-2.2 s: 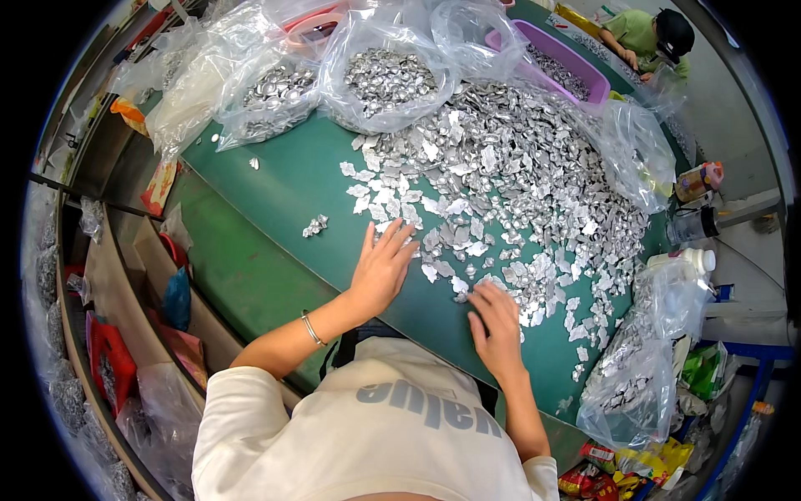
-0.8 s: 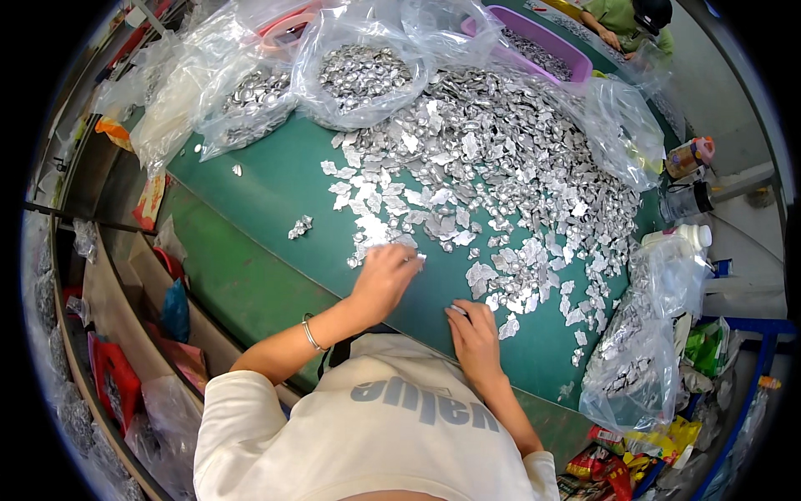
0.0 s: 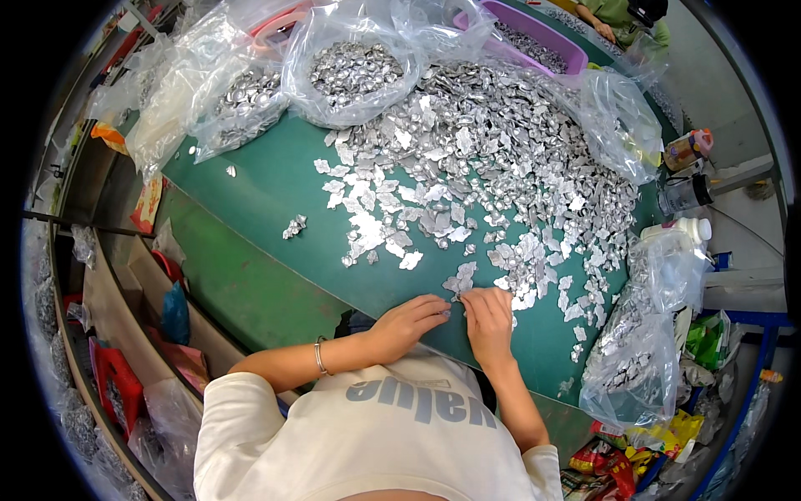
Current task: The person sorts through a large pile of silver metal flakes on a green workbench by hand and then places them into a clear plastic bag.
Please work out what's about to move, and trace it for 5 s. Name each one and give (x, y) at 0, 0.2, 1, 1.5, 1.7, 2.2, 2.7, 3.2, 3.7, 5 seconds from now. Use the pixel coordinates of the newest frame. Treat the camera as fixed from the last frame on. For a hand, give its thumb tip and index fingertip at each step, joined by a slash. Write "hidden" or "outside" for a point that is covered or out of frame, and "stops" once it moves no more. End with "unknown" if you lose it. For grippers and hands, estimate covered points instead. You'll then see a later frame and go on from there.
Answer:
left hand: (424, 325)/(446, 315) (423, 324)/(443, 309) (431, 330)/(444, 314) (427, 327)/(445, 315) (424, 325)/(432, 309) (435, 329)/(446, 309) (422, 317)/(441, 303) (376, 273)/(384, 257) (408, 301)/(424, 284) (384, 239)/(403, 222)
right hand: (470, 302)/(469, 296) (473, 298)/(474, 292) (464, 305)/(471, 298) (466, 256)/(473, 246) (437, 288)/(442, 276) (437, 259)/(448, 248) (442, 239)/(443, 232) (450, 286)/(454, 279) (492, 282)/(484, 272) (436, 222)/(439, 210)

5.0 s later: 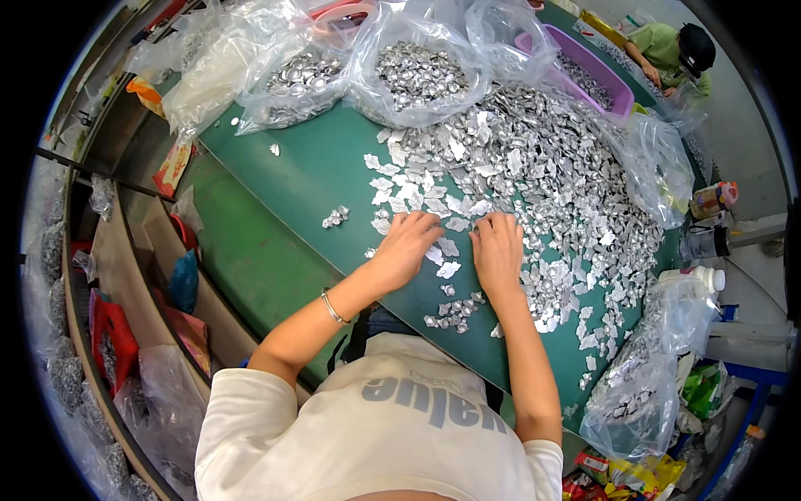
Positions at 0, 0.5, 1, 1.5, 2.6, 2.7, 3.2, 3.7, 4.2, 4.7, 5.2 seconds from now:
bunch of small silver metal pieces: (454, 313) (454, 313) (454, 313) (454, 313) (454, 313) (454, 313) (454, 313) (454, 313) (454, 313) (468, 301) (460, 304)
left hand: (420, 244)/(442, 231) (437, 301)/(458, 288) (434, 278)/(451, 269) (381, 268)/(383, 250) (440, 272)/(452, 265) (441, 271)/(453, 263) (478, 272)/(497, 263) (455, 248)/(465, 244) (441, 242)/(467, 228) (471, 272)/(493, 258) (437, 303)/(450, 297)
right hand: (473, 236)/(478, 224) (483, 246)/(489, 235) (480, 304)/(484, 290) (506, 278)/(504, 271) (521, 269)/(526, 261) (523, 268)/(529, 261) (491, 296)/(495, 288) (529, 262)/(536, 248) (526, 251)/(532, 241) (497, 287)/(497, 277) (478, 295)/(477, 273)

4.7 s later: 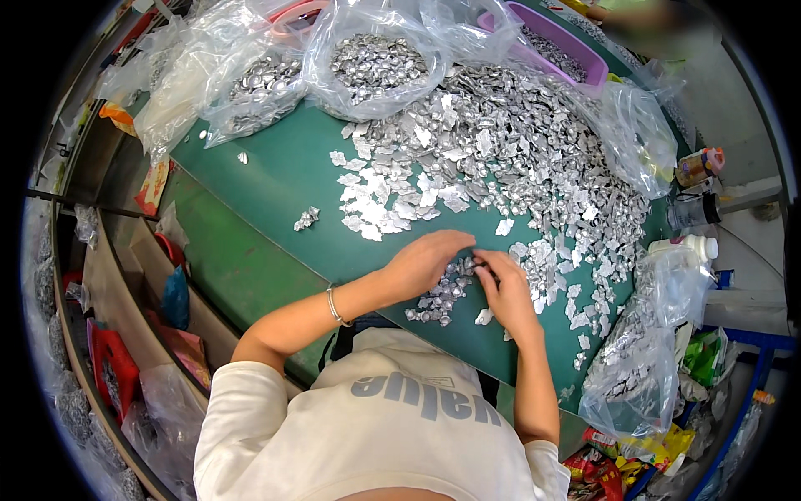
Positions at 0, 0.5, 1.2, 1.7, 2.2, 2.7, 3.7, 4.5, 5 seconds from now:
bunch of small silver metal pieces: (444, 291) (436, 295) (423, 305) (415, 311) (396, 333) hidden hidden hidden hidden
left hand: (451, 260)/(472, 243) (418, 294)/(430, 287) (398, 287)/(439, 337) (406, 287)/(445, 339) (404, 296)/(429, 317) (411, 322)/(415, 332) (346, 23)/(354, 23) (537, 214)/(544, 182) (535, 223)/(535, 197)
right hand: (479, 272)/(479, 262) (460, 283)/(456, 259) (407, 312)/(414, 271) (405, 319)/(406, 280) (399, 359)/(390, 338) (396, 351)/(380, 342) (485, 293)/(480, 283) (571, 214)/(604, 209) (549, 212)/(575, 203)

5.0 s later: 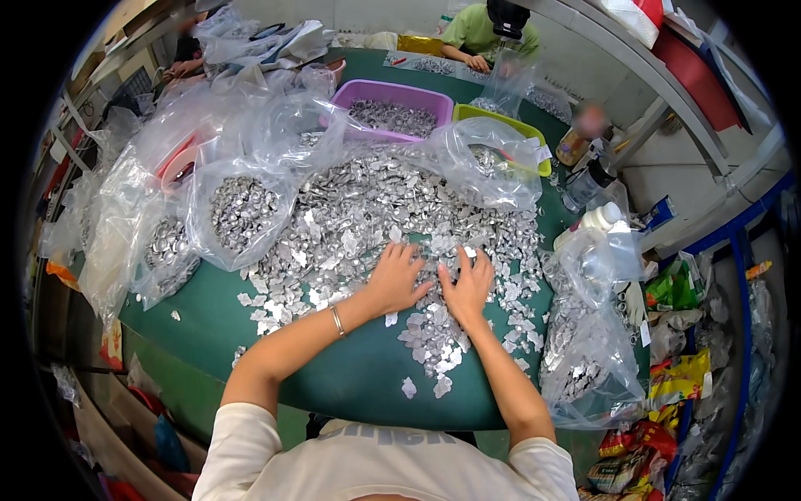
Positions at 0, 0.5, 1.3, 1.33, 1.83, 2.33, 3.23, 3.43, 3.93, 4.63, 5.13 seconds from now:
handful of silver metal flakes: hidden hidden hidden hidden hidden hidden (472, 268) (467, 270) (461, 284) (451, 303) (394, 337)
left hand: (428, 286)/(420, 262) (381, 325)/(383, 304) (375, 324)/(376, 300) (374, 324)/(375, 299) (398, 344)/(411, 322) (382, 323)/(400, 299) (368, 346)/(373, 324) (358, 362)/(368, 341) (364, 376)/(376, 364) (377, 364)/(385, 351) (395, 368)/(389, 327)
right hand: (439, 269)/(460, 248) (382, 319)/(389, 296) (439, 297)/(435, 286) (437, 303)/(433, 293) (458, 280)/(455, 266) (473, 289)/(469, 288) (471, 271)/(464, 262) (463, 268)/(456, 266) (449, 288)/(449, 284) (445, 300)/(445, 295) (388, 349)/(385, 326)

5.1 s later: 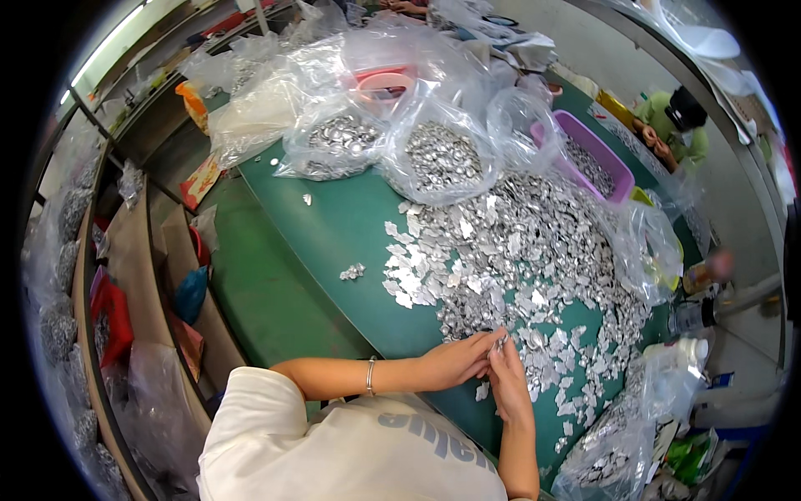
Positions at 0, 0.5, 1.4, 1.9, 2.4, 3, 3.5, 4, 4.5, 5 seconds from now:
handful of silver metal flakes: (501, 342) hidden hidden hidden hidden hidden hidden hidden (495, 360) (493, 357)
left hand: (482, 368)/(503, 331) (435, 290)/(448, 284) (466, 240)/(475, 234) (508, 219)/(516, 204) (456, 349)/(478, 337) (451, 328)/(468, 308) (428, 307)/(441, 287) (429, 322)/(443, 311) (482, 367)/(485, 351) (485, 352)/(485, 348)
right hand: (492, 349)/(496, 328) (490, 351)/(486, 329) (525, 360)/(525, 349) (554, 360)/(554, 353) (540, 347)/(552, 347) (546, 335)/(547, 320) (527, 337)/(530, 328) (526, 355)/(524, 357) (502, 355)/(497, 357) (500, 355)/(499, 363)

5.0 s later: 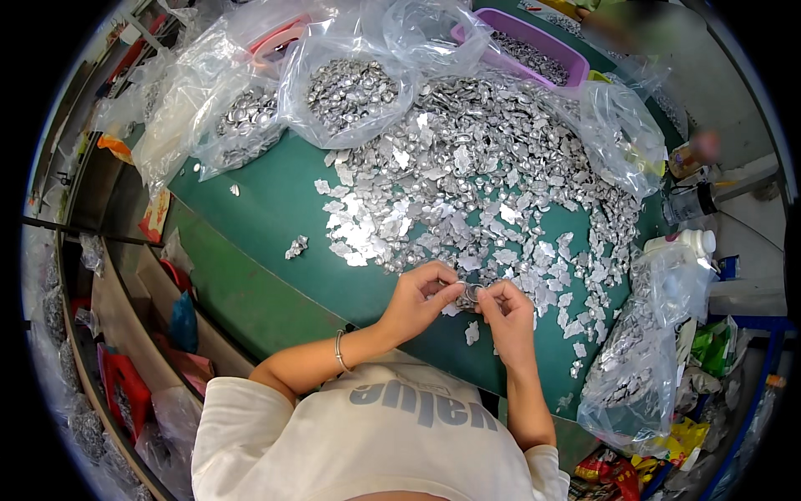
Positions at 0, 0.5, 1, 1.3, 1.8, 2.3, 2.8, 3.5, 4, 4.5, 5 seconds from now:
handful of silver metal flakes: (472, 296) (476, 304) (481, 311) (479, 295) (470, 296) (480, 313) (487, 312) (478, 295) (398, 228) hidden hidden
left hand: (460, 292)/(458, 288) (450, 272)/(455, 273) (472, 301)/(481, 286) (442, 287)/(448, 264) (462, 307)/(463, 289) (442, 256)/(445, 253) (451, 80)/(452, 66) (462, 323)/(477, 296) (385, 235)/(392, 234) (362, 214)/(368, 197) (391, 239)/(395, 218)
right hand: (480, 290)/(481, 300) (485, 284)/(486, 290) (497, 274)/(466, 275) (490, 277)/(474, 267) (476, 293)/(467, 260) (482, 292)/(469, 284) (484, 294)/(472, 281) (492, 278)/(472, 261) (459, 290)/(440, 268) (479, 299)/(475, 282) (473, 302)/(475, 279)

